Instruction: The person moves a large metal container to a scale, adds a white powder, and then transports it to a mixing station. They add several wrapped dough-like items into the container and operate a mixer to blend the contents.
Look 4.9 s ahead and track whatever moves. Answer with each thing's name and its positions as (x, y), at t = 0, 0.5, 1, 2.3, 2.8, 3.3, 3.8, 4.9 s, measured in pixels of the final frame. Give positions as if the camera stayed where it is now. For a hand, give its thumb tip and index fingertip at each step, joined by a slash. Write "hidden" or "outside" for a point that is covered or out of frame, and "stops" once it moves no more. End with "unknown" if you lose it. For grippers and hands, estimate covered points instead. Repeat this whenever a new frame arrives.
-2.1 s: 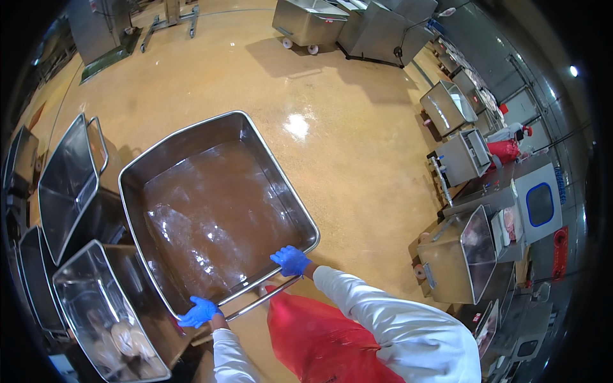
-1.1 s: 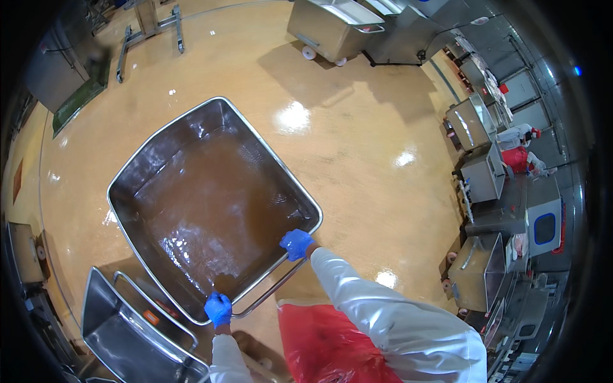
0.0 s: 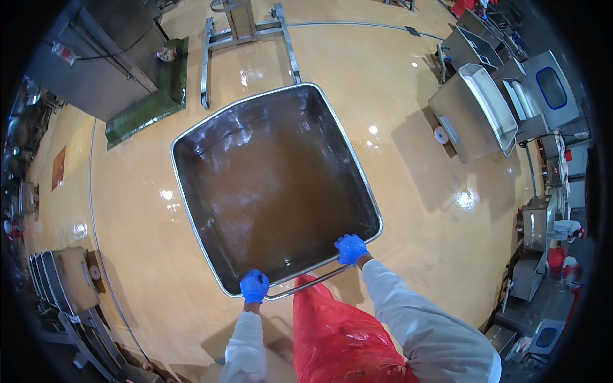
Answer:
stainless steel wheeled bin of brown liquid: (276, 188) (255, 118) (259, 66) (224, 8) stops
left hand: (263, 275)/(260, 277) (213, 179)/(209, 184) (221, 124)/(218, 116) outside outside stops
right hand: (342, 258)/(341, 248) (293, 179)/(296, 172) (292, 132)/(303, 122) (229, 74)/(230, 78) (174, 96)/(173, 100) (201, 90)/(197, 93) (204, 72)/(201, 77) (194, 74)/(194, 80)

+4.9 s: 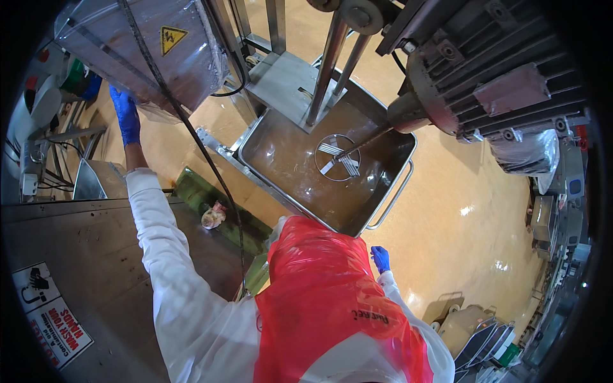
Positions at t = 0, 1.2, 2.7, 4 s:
left hand: (123, 88)/(119, 78) (126, 86)/(116, 76) (129, 73)/(116, 60) (102, 63)/(110, 53)
right hand: (372, 247)/(371, 249) (371, 252)/(369, 256) (388, 256)/(387, 259) (385, 260)/(382, 263)

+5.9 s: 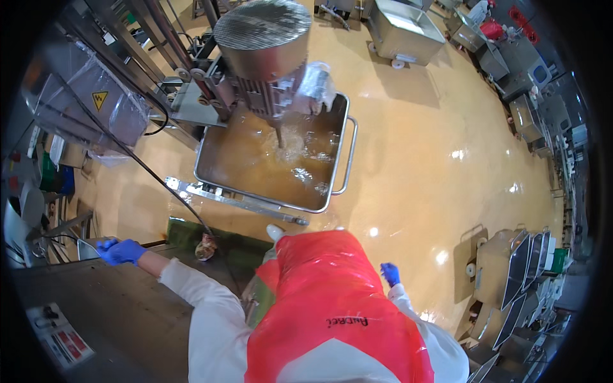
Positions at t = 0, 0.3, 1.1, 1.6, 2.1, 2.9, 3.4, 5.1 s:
left hand: (100, 248)/(99, 241) (282, 266)/(280, 268) outside outside outside outside outside (86, 352)/(87, 353)
right hand: (384, 263)/(383, 267) (384, 273)/(384, 277) (350, 299)/(351, 292) (298, 341)/(303, 335) outside outside outside (93, 290)/(93, 290)

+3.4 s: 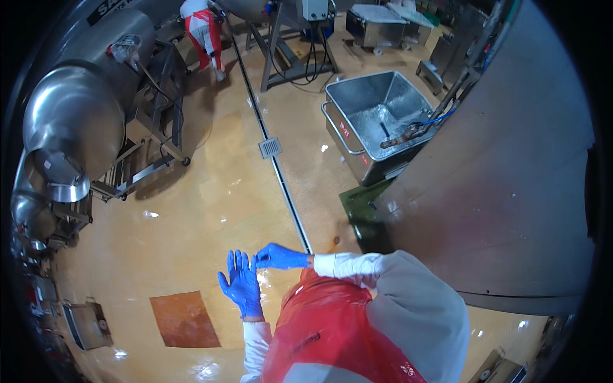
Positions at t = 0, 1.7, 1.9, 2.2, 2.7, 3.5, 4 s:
left hand: (217, 274)/(228, 254) (258, 94)/(260, 96) (282, 76)/(287, 82) (267, 55)/(267, 56) (267, 98)/(264, 106) (291, 105)/(287, 107) (261, 63)/(262, 64)
right hand: (257, 267)/(260, 267) (402, 116)/(401, 115) (344, 82)/(339, 80) (274, 55)/(266, 58) (336, 77)/(331, 77) (291, 80)/(286, 84) (249, 61)/(245, 65)

